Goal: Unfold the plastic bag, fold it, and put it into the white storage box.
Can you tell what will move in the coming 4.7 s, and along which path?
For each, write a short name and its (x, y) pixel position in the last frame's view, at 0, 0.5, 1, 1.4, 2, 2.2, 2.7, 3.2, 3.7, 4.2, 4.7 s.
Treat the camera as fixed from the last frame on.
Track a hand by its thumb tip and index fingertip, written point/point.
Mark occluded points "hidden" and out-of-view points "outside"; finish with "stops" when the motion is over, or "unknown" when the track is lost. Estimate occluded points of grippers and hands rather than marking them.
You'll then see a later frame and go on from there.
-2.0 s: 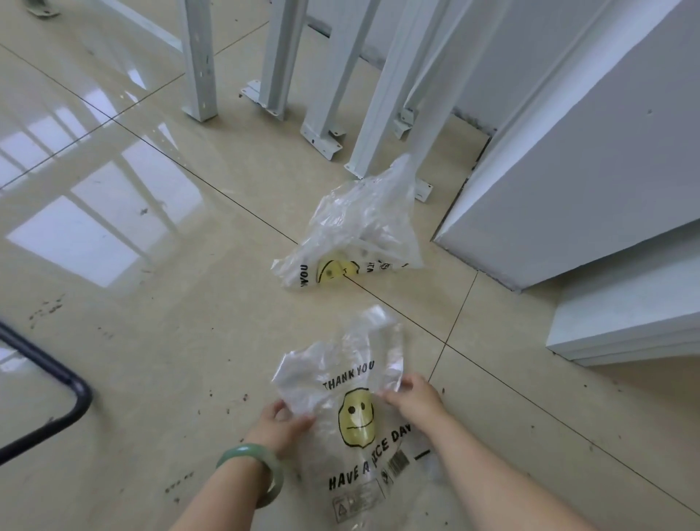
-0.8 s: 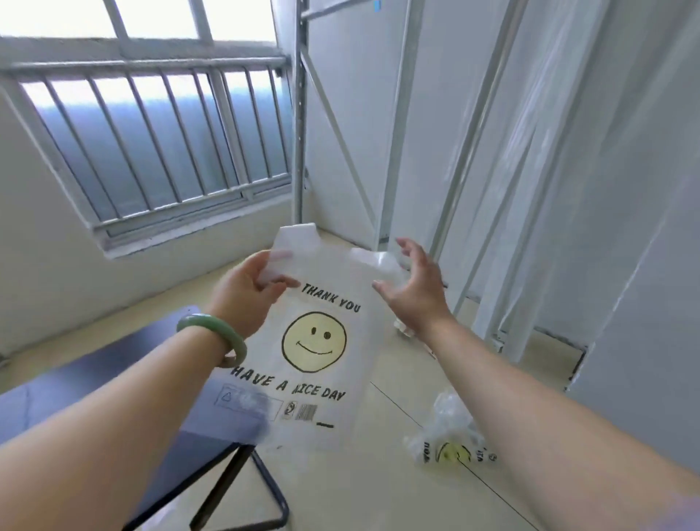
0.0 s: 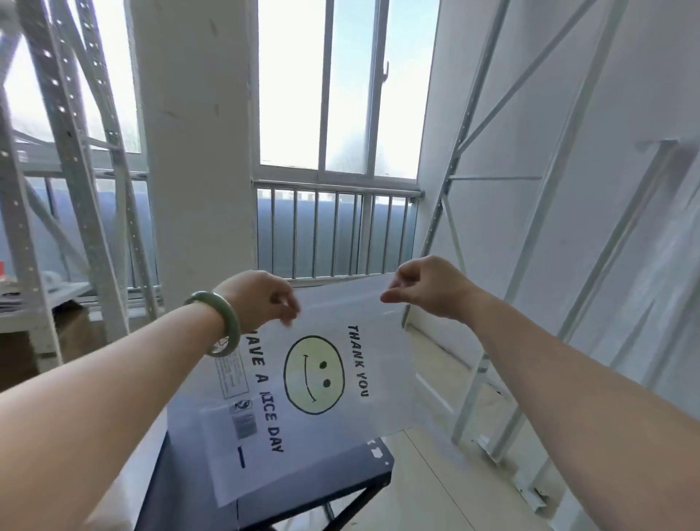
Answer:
clear smiley-face plastic bag: (308, 381) (265, 410) (273, 431) (266, 445) (262, 434) (259, 447) (268, 450) (267, 436) (269, 429) (280, 426) (264, 421)
left hand: (298, 313)/(302, 311) (182, 339)/(176, 345) (205, 387)/(205, 371) (248, 458)/(246, 436) (242, 463)/(238, 436) (249, 463)/(241, 437) (251, 460)/(255, 428) (316, 502)/(317, 461) (312, 516)/(310, 453) (269, 520)/(280, 487) (208, 438)/(217, 437)
right hand: (380, 300)/(402, 300) (334, 315)/(342, 318) (340, 354)/(339, 364) (313, 369)/(315, 350) (241, 456)/(242, 432) (262, 448)/(270, 424) (329, 427)/(336, 410) (321, 432)/(337, 411) (313, 434)/(315, 433) (311, 421)/(309, 431) (366, 417)/(360, 399)

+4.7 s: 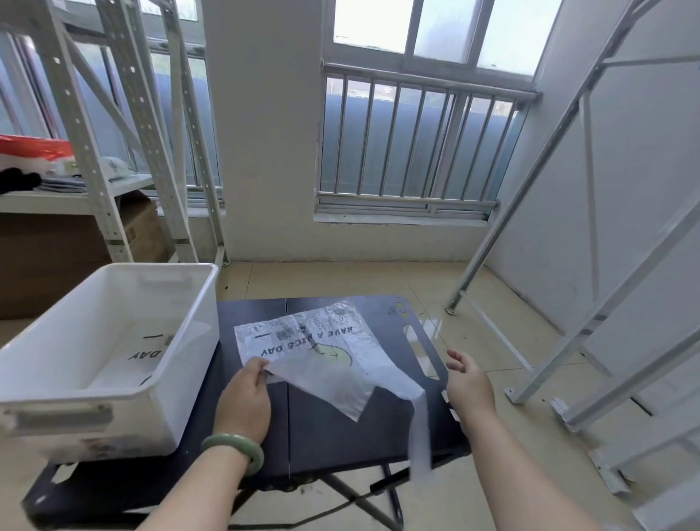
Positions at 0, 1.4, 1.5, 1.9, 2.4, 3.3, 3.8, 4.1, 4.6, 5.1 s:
clear smiley-face plastic bag: (326, 357) (334, 379) (334, 377) (335, 385) (336, 391) (332, 388) (331, 387) (340, 376) (322, 364) (308, 367)
left hand: (261, 365)/(271, 365) (248, 392)/(259, 365) (247, 380)/(265, 356) (268, 389)/(261, 369) (318, 414)/(324, 372) (336, 418)/(331, 380) (364, 443)/(364, 412) (370, 460)/(358, 406) (300, 371)/(307, 374) (307, 387)/(310, 354)
right hand: (452, 375)/(444, 350) (403, 374)/(415, 404) (403, 368)/(412, 395) (403, 385)/(413, 400) (410, 387)/(418, 374) (361, 381)/(374, 353) (401, 378)/(418, 364) (379, 390)/(387, 392) (381, 327)/(375, 338) (324, 365)/(318, 338)

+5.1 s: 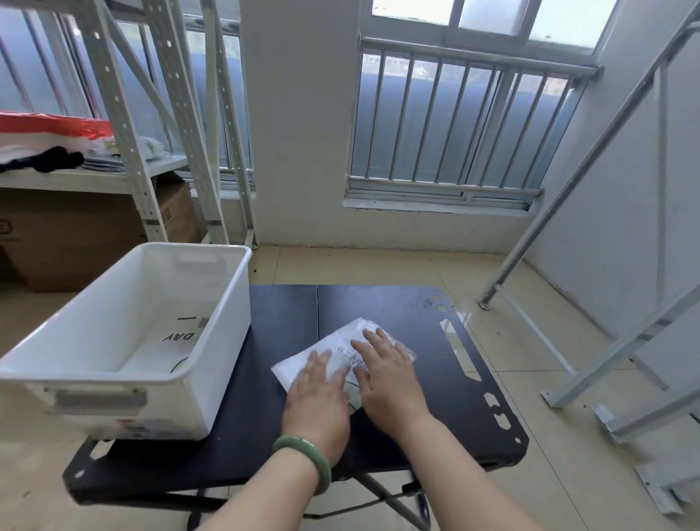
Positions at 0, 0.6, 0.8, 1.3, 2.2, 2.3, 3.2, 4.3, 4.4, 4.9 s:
clear smiley-face plastic bag: (342, 359) (358, 370) (352, 376) (359, 372) (363, 353) (349, 344) (18, 307) hidden hidden hidden
left hand: (341, 381)/(344, 345) (353, 395)/(355, 363) (335, 383)/(320, 349) (344, 365)/(332, 376) (311, 336)/(301, 330) (295, 317)/(277, 309) (108, 326)/(127, 324) (554, 329)/(528, 277) (650, 366)/(621, 306) outside
right hand: (360, 358)/(353, 330) (365, 370)/(375, 343) (377, 369)/(393, 341) (378, 371)/(394, 342) (424, 347)/(424, 347) (422, 332)/(421, 331) (224, 255)/(210, 277) (671, 377)/(665, 323) outside outside

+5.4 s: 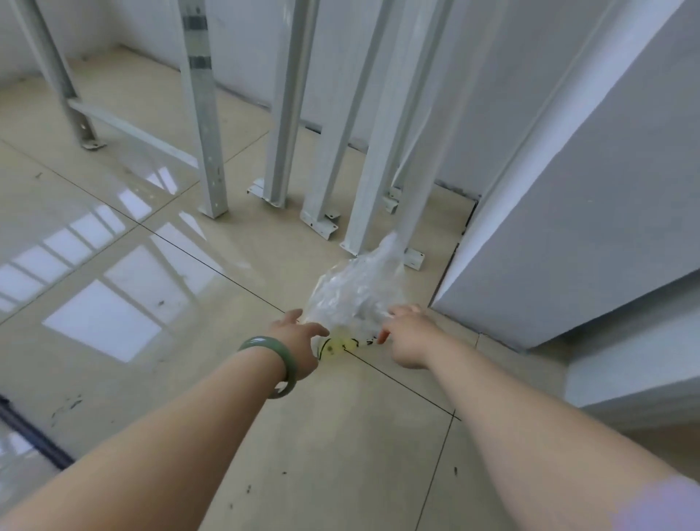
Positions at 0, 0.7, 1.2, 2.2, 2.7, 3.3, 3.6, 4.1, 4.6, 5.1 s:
clear smiley-face plastic bag: (353, 301) (323, 359) outside hidden hidden hidden hidden hidden hidden hidden
left hand: (309, 352)/(330, 325) (304, 318)/(312, 319) outside unknown
right hand: (401, 337)/(374, 335) (353, 303)/(328, 318) (193, 31)/(226, 10) unknown

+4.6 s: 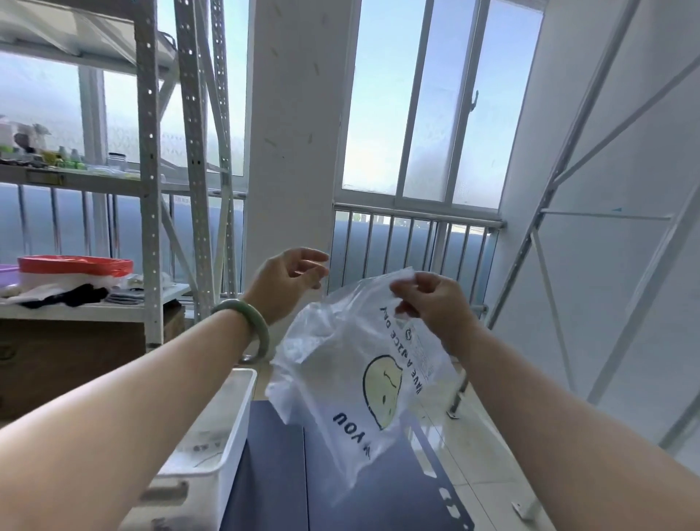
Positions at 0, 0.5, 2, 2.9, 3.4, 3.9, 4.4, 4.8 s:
clear smiley-face plastic bag: (359, 372) (372, 341) (414, 368) (408, 384) (417, 399) (406, 397) (390, 394) (353, 416)
left hand: (324, 269)/(328, 258) (317, 300)/(308, 291) (269, 298)/(272, 293) (247, 264)/(248, 285) (267, 323)/(271, 326) (246, 286)/(244, 294) (234, 303)/(249, 293) (376, 305)/(372, 300)
right hand: (393, 285)/(393, 289) (455, 284)/(453, 288) (508, 308)/(503, 310) (501, 307)/(490, 325) (501, 315)/(503, 313) (489, 317)/(497, 321) (479, 302)/(486, 297) (371, 290)/(376, 263)

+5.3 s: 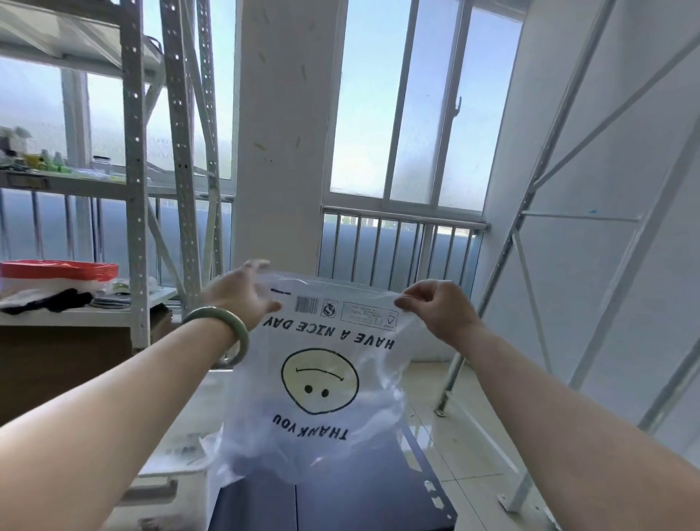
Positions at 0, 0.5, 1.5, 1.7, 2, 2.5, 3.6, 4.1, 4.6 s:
clear smiley-face plastic bag: (315, 379) (319, 340) (304, 371) (304, 371) (301, 366) (300, 375) (298, 377) (300, 382) (307, 374)
left hand: (286, 304)/(269, 266) (304, 243)/(297, 243) (247, 289)/(240, 295) (246, 292)/(239, 300) (236, 292)/(233, 291) (243, 299)/(241, 302) (252, 298)/(247, 302) (243, 306)/(239, 305) (235, 301)/(234, 302)
right hand: (394, 301)/(398, 301) (418, 267)/(422, 267) (441, 315)/(434, 303) (445, 302)/(438, 287) (442, 299)/(434, 287) (429, 317)/(433, 303) (447, 351)/(427, 338) (445, 338)/(437, 316) (454, 305)/(453, 301)

